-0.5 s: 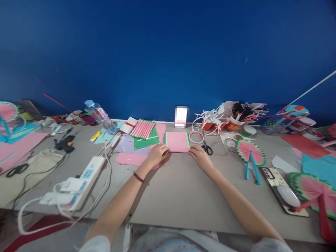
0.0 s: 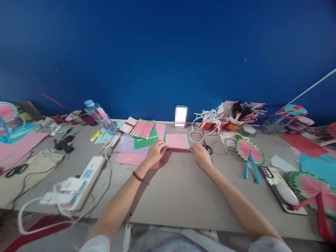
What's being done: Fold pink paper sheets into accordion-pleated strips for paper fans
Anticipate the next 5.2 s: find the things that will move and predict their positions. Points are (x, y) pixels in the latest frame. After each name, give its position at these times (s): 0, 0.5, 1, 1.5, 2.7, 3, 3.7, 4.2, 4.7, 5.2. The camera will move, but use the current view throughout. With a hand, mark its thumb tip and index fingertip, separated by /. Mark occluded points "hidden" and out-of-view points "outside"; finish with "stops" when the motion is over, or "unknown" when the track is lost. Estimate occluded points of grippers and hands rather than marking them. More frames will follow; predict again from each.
pink paper sheet with green edges: (177, 141) (179, 144) (186, 150) (189, 151) (180, 144) (180, 144) (179, 146) (177, 144) (178, 145) (175, 160)
left hand: (167, 147)/(168, 149) (173, 146)/(173, 141) (187, 153)/(187, 153) (190, 154)/(191, 153) (178, 146)/(181, 148) (179, 148)/(182, 149) (176, 147)/(180, 145) (178, 150)/(179, 152) stops
right hand: (191, 149)/(189, 150) (193, 148)/(191, 149) (190, 150)/(188, 151) (189, 152)/(186, 149) (184, 148)/(182, 148) (185, 148)/(183, 149) (185, 147)/(182, 146) (183, 151)/(181, 150) stops

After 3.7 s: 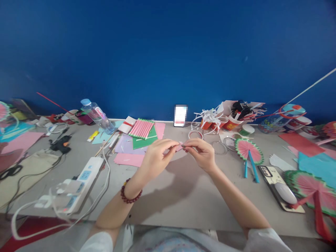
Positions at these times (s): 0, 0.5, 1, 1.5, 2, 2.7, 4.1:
pink paper sheet with green edges: (179, 146) (177, 144) (179, 146) (175, 161) (177, 162) (179, 153) (180, 148)
left hand: (177, 147)/(180, 146) (178, 150)/(179, 153) (179, 152)/(180, 155) (179, 153)/(180, 155) (180, 150)/(178, 157) (177, 144)/(178, 144) (176, 143)/(176, 144)

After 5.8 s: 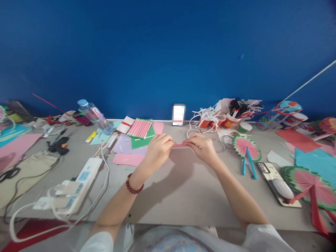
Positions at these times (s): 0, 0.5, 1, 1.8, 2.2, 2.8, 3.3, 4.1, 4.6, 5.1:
pink paper sheet with green edges: (179, 146) (178, 148) (179, 148) (181, 145) (185, 142) (200, 139) (188, 147) (187, 149) (179, 169) (169, 171)
left hand: (173, 143)/(176, 146) (173, 142)/(177, 144) (174, 143)/(178, 146) (180, 143)/(183, 144) (180, 144)/(182, 146) (182, 147)/(184, 146) stops
right hand: (186, 142)/(182, 144) (184, 147)/(182, 143) (186, 142)/(183, 144) (186, 144)/(184, 144) (185, 148)/(182, 146) (189, 149)/(184, 147) (190, 149)/(188, 150) (190, 151)/(186, 150) (189, 148)/(186, 148) (188, 148)/(185, 148)

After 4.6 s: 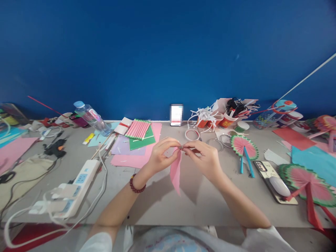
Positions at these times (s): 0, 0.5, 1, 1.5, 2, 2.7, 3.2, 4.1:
pink paper sheet with green edges: (176, 170) (166, 172) (173, 172) (183, 170) (180, 175) (171, 153) (176, 147) (164, 142)

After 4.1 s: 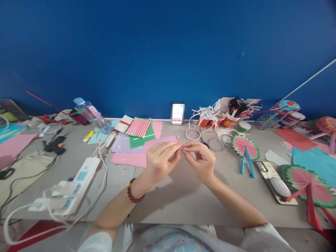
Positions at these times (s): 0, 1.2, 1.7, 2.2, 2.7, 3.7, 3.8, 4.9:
pink paper sheet with green edges: (166, 141) (178, 148) (180, 148) (181, 149) (178, 144) (175, 141) (175, 141) (178, 139)

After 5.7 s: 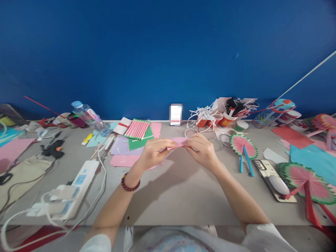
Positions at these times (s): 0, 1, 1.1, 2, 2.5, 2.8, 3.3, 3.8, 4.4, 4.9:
pink paper sheet with green edges: (178, 141) (176, 143) (174, 146) (177, 154) (176, 152) (177, 154) (173, 149) (167, 130) (179, 129) (175, 137)
left hand: (173, 147)/(178, 147) (167, 141)/(170, 141) (167, 140)/(169, 140) (166, 137)/(169, 136) (166, 138)/(169, 136) (167, 138)/(169, 136) (162, 134)/(163, 130) (175, 140)/(176, 133) (165, 143)/(175, 136) (166, 147)/(168, 147)
right hand: (186, 145)/(181, 147) (188, 141)/(185, 142) (187, 142)/(185, 142) (189, 137)/(190, 141) (187, 137)/(189, 141) (187, 137)/(191, 142) (187, 139)/(186, 140) (180, 140)/(178, 139) (195, 132)/(192, 124) (189, 145)/(188, 146)

